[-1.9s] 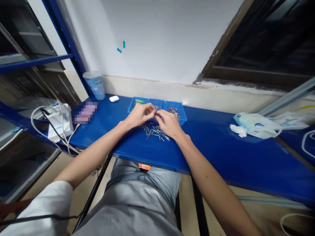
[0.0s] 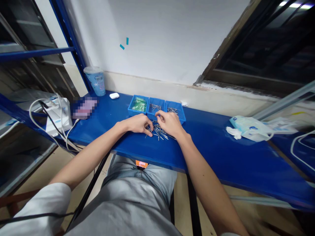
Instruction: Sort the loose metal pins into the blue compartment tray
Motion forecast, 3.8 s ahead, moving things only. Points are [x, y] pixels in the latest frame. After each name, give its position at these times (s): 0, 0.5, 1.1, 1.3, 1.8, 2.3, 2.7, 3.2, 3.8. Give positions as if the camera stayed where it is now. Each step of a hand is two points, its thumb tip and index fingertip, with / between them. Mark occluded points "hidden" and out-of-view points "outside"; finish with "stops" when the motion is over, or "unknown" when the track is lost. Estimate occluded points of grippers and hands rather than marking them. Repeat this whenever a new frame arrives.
thin metal pin: hidden hidden hidden hidden [152, 123] [154, 117] stops
left hand: [152, 136]/[152, 132] [154, 131]/[151, 130] [149, 125]/[150, 126] [148, 125]/[150, 126] [153, 121]/[152, 124] [153, 119]/[152, 119] [152, 120]/[152, 119] [152, 116]/[152, 116] [150, 117]/[151, 121]
right hand: [159, 117]/[155, 117] [158, 115]/[155, 114] [149, 128]/[153, 130] [147, 133]/[152, 135] [153, 125]/[153, 130] [155, 117]/[155, 119] [152, 117]/[152, 118] [154, 116]/[153, 118] [156, 114]/[155, 117]

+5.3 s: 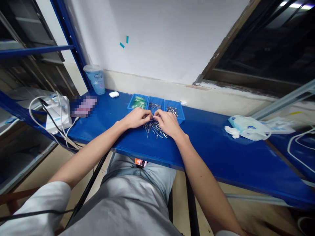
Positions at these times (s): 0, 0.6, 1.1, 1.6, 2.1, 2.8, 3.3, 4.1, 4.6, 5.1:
thin metal pin: [153, 116] [152, 117] [152, 118] [165, 95] hidden hidden hidden hidden hidden hidden
left hand: [151, 117]/[148, 121] [151, 117]/[148, 122] [151, 118]/[149, 122] [150, 118]/[150, 119] [149, 121]/[149, 121] [150, 112]/[152, 112] [151, 116]/[152, 115] [152, 114]/[152, 115] [153, 115]/[152, 119] [153, 114]/[151, 117]
right hand: [154, 116]/[153, 119] [153, 116]/[153, 118] [153, 117]/[153, 119] [164, 97]/[165, 94] [156, 109]/[154, 112] [156, 112]/[155, 116] [151, 114]/[152, 116] [155, 112]/[152, 114] [155, 111]/[153, 116] [157, 107]/[162, 117]

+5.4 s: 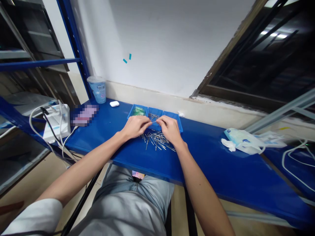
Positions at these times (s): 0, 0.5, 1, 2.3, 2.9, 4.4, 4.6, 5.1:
thin metal pin: [155, 122] [177, 109] [191, 109] hidden hidden hidden hidden hidden
left hand: [151, 123]/[151, 125] [151, 125]/[151, 126] [149, 135]/[148, 133] [150, 123]/[150, 124] [152, 125]/[152, 125] [150, 125]/[150, 129] stops
right hand: [157, 120]/[156, 125] [183, 113]/[181, 115] [196, 114]/[193, 114] [154, 123]/[153, 125] [155, 123]/[153, 126] [155, 124]/[156, 129] [153, 123]/[157, 130] [152, 125]/[152, 124]

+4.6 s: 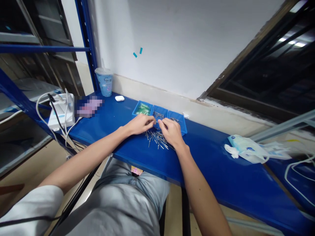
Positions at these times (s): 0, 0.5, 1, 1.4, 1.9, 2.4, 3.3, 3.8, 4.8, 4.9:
left hand: [154, 123]/[153, 126] [154, 122]/[154, 126] [154, 122]/[153, 126] [154, 123]/[153, 126] [154, 123]/[152, 127] [155, 123]/[153, 127] [148, 132]/[148, 132] [154, 127]/[152, 127] [156, 123]/[154, 124] [156, 123]/[154, 124]
right hand: [158, 121]/[161, 129] [156, 123]/[157, 122] [156, 124]/[156, 122] [156, 124]/[156, 122] [156, 123]/[156, 125] [158, 123]/[157, 128] [158, 121]/[157, 118] [154, 126]/[154, 129] [157, 122]/[156, 123] [157, 122]/[157, 123]

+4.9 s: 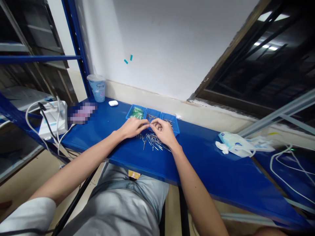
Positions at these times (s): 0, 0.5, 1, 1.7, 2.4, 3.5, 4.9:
thin metal pin: [150, 124] [150, 124] [150, 124] [181, 113] hidden hidden hidden
left hand: [149, 126]/[148, 126] [149, 125]/[148, 128] [149, 125]/[149, 128] [149, 135]/[148, 135] [147, 136]/[147, 134] [148, 123]/[148, 125] [149, 125]/[149, 126]
right hand: [151, 125]/[150, 125] [152, 124]/[150, 125] [151, 124]/[149, 124] [179, 114]/[177, 111] [165, 116]/[164, 118] [151, 126]/[149, 128] [152, 124]/[149, 127]

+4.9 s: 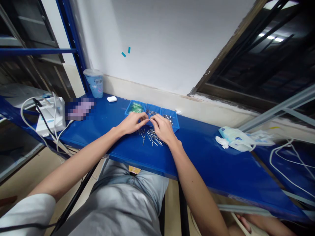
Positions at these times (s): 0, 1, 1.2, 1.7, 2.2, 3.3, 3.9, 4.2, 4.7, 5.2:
thin metal pin: [150, 119] [174, 106] hidden hidden hidden hidden hidden hidden hidden hidden
thin metal pin: hidden hidden hidden hidden [149, 121] [149, 120] [150, 118] [154, 114] [178, 108] [187, 107]
left hand: [149, 121]/[148, 122] [147, 126]/[147, 128] [144, 128]/[145, 128] [142, 129]/[143, 130] [146, 121]/[147, 120] [148, 120]/[148, 121] [149, 119]/[148, 121] [147, 115]/[146, 118] [147, 129]/[146, 129] [142, 131]/[143, 132]
right hand: [151, 120]/[149, 122] [177, 109]/[174, 111] [177, 111]/[179, 107] [153, 120]/[151, 121] [150, 122]/[151, 126] [149, 121]/[147, 120] [153, 117]/[151, 120] [159, 114]/[156, 117] [185, 112]/[179, 113] [190, 111]/[188, 108]

